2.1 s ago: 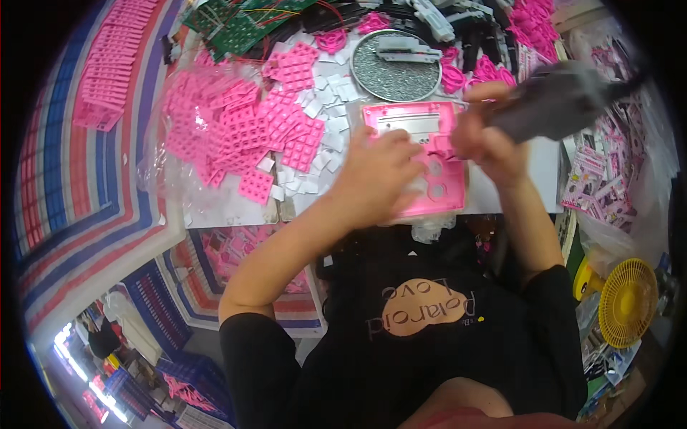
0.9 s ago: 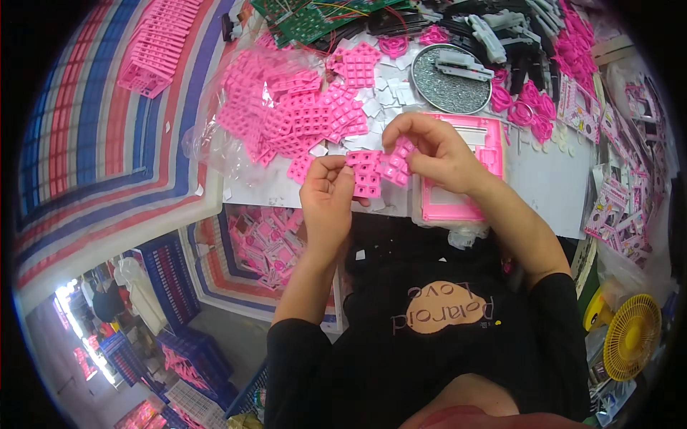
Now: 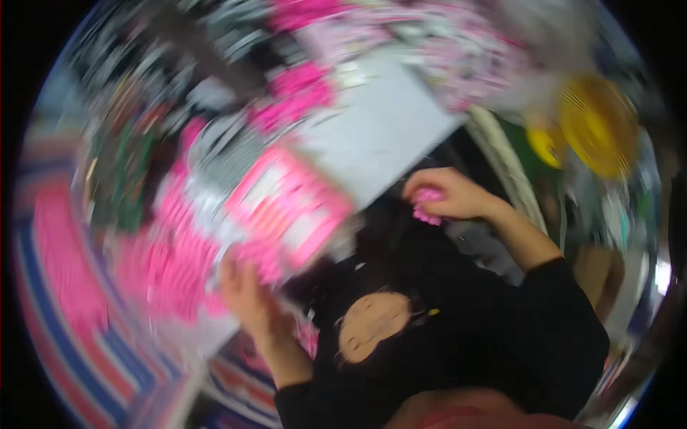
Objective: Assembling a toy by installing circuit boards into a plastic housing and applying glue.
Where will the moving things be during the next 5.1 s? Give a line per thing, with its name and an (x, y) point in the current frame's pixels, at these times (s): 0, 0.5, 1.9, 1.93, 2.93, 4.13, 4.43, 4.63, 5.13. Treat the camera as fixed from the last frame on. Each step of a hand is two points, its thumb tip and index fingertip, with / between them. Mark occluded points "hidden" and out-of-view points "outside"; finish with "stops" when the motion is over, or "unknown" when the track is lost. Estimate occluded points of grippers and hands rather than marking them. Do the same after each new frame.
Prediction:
pink keypad button grid: (261, 260) (304, 250) hidden hidden (276, 215) stops
brown-backed circuit board with wires: hidden hidden hidden hidden (106, 222) (225, 261) (226, 265) (217, 270) (254, 255)
left hand: (250, 263)/(238, 243) (293, 251)/(284, 236) (140, 223)/(136, 223) (125, 224)/(123, 229) (115, 253)/(113, 261) (213, 329)/(186, 275) (241, 268)/(238, 241) (231, 266)/(230, 243) (263, 251)/(264, 228)
right hand: (425, 206)/(412, 195) (435, 213)/(428, 198) (329, 264)/(278, 226) (329, 264)/(277, 227) (255, 240)/(224, 223) (251, 244)/(229, 230) (239, 237)/(218, 220) (247, 192)/(252, 199) (270, 202)/(260, 208)

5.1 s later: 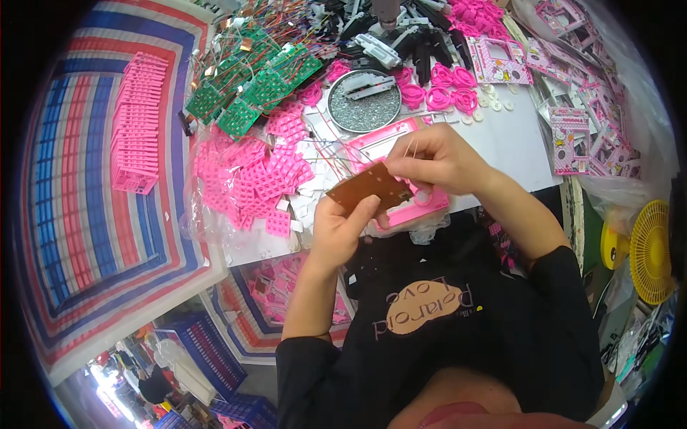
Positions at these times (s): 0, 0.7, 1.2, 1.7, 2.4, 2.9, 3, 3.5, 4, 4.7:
grey electric screwdriver: (386, 9) (386, 9) hidden hidden hidden hidden hidden hidden (441, 34) (452, 60)
brown-backed circuit board with wires: (369, 191) (405, 228) (406, 239) (404, 200) (385, 177) (380, 172) (383, 170) (384, 176) stops
left hand: (369, 195)/(379, 177) (404, 237)/(405, 230) (408, 251)/(410, 239) (405, 251)/(412, 225) (376, 225)/(369, 205) (392, 223)/(385, 197) (378, 190)/(377, 176) (352, 97)/(348, 97) (382, 161)/(375, 163) (343, 107)/(340, 102)
right hand: (402, 157)/(387, 158) (428, 217)/(413, 202) (461, 225)/(425, 159) (410, 196)/(392, 181) (388, 171)/(373, 150) (401, 211)/(387, 177) (401, 210)/(388, 177) (428, 88)/(414, 66) (393, 84)/(369, 54) (387, 105)/(380, 84)

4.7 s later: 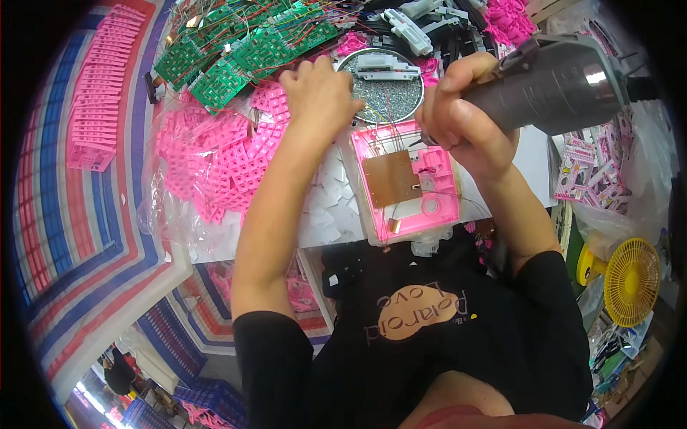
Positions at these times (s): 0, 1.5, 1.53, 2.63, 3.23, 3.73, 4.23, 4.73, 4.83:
grey electric screwdriver: (547, 92) (559, 152) (560, 152) (453, 124) (544, 138) (516, 158) (488, 165) (543, 169) (567, 123)
left hand: (349, 87)/(344, 81) (388, 200)/(383, 199) (387, 200)/(382, 200) (356, 200)/(353, 198) (387, 204)/(379, 203) (372, 203)/(366, 212) (382, 210)/(382, 207) (397, 224)/(390, 209) (394, 231)/(386, 211)
right hand: (452, 112)/(444, 81) (490, 204)/(463, 155) (492, 205)/(464, 155) (347, 171)/(363, 154) (445, 203)/(433, 168) (419, 202)/(424, 179) (394, 214)/(402, 198) (447, 213)/(445, 186) (478, 163)/(473, 138)

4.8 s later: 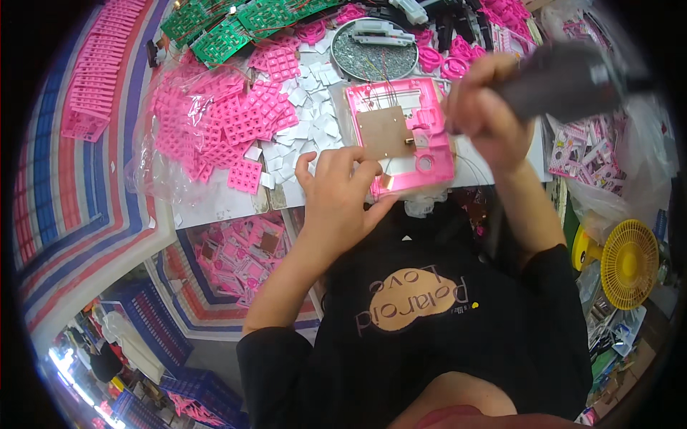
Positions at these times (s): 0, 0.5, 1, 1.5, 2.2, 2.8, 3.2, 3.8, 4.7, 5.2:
grey electric screwdriver: (558, 84) hidden hidden hidden hidden hidden hidden (501, 35) hidden hidden
left hand: (387, 189)/(378, 166) (383, 194)/(378, 179) (340, 182)/(347, 164) (378, 168)/(375, 162) (370, 169)/(370, 161) (382, 167)/(379, 161) (376, 168)/(375, 158) (379, 169)/(378, 160) (378, 166)/(376, 158) (373, 157)/(376, 153)
right hand: (472, 96)/(466, 76) (399, 181)/(373, 150) (398, 160)/(392, 154) (396, 156)/(394, 151) (397, 157)/(396, 150) (395, 158)/(396, 151) (394, 158)/(396, 150) (393, 160)/(396, 151) (394, 169)/(391, 155) (392, 178)/(392, 167)

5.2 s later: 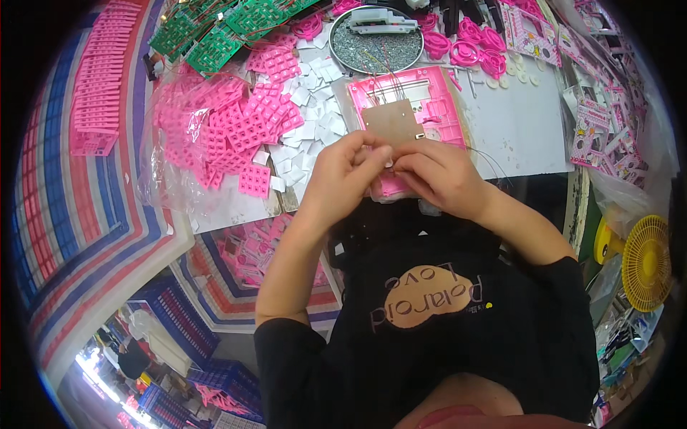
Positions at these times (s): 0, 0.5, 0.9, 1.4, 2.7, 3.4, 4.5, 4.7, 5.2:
left hand: (383, 153)/(388, 149) (390, 165)/(394, 158) (373, 157)/(371, 146) (361, 181)/(352, 180) (418, 178)/(419, 142) (423, 193)/(449, 177) (382, 82)/(376, 72) (390, 91)/(390, 78) (399, 96)/(397, 93)
right hand: (404, 175)/(403, 164) (413, 180)/(409, 167) (422, 186)/(413, 174) (412, 182)/(399, 163) (458, 170)/(455, 158) (463, 181)/(461, 170) (406, 116)/(399, 103) (412, 88)/(404, 74) (431, 129)/(430, 126)

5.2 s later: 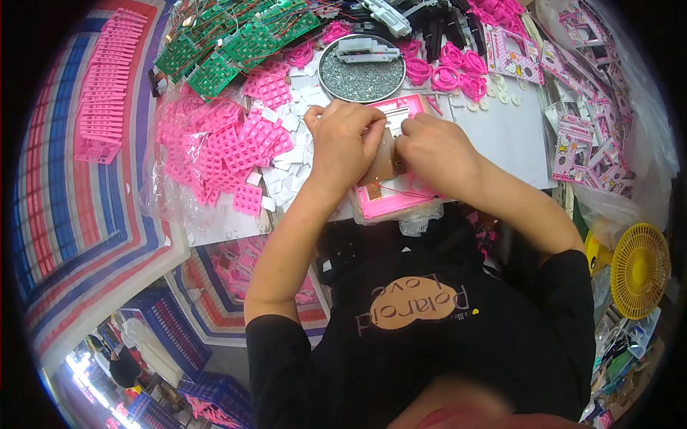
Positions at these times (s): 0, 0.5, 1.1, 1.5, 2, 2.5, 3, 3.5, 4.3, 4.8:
left hand: (381, 123)/(379, 120) (394, 136)/(390, 132) (388, 121)/(381, 117) (393, 122)/(383, 119) (391, 124)/(384, 119) (390, 121)/(385, 116) (336, 109)/(334, 102) (354, 107)/(344, 104) (374, 139)/(372, 134) (372, 142)/(372, 134)
right hand: (411, 154)/(411, 151) (414, 152)/(416, 146) (405, 134)/(411, 127) (407, 133)/(412, 125) (421, 151)/(412, 142) (413, 159)/(402, 140) (416, 150)/(410, 141) (425, 155)/(415, 143) (399, 142)/(397, 131) (398, 141)/(390, 127)

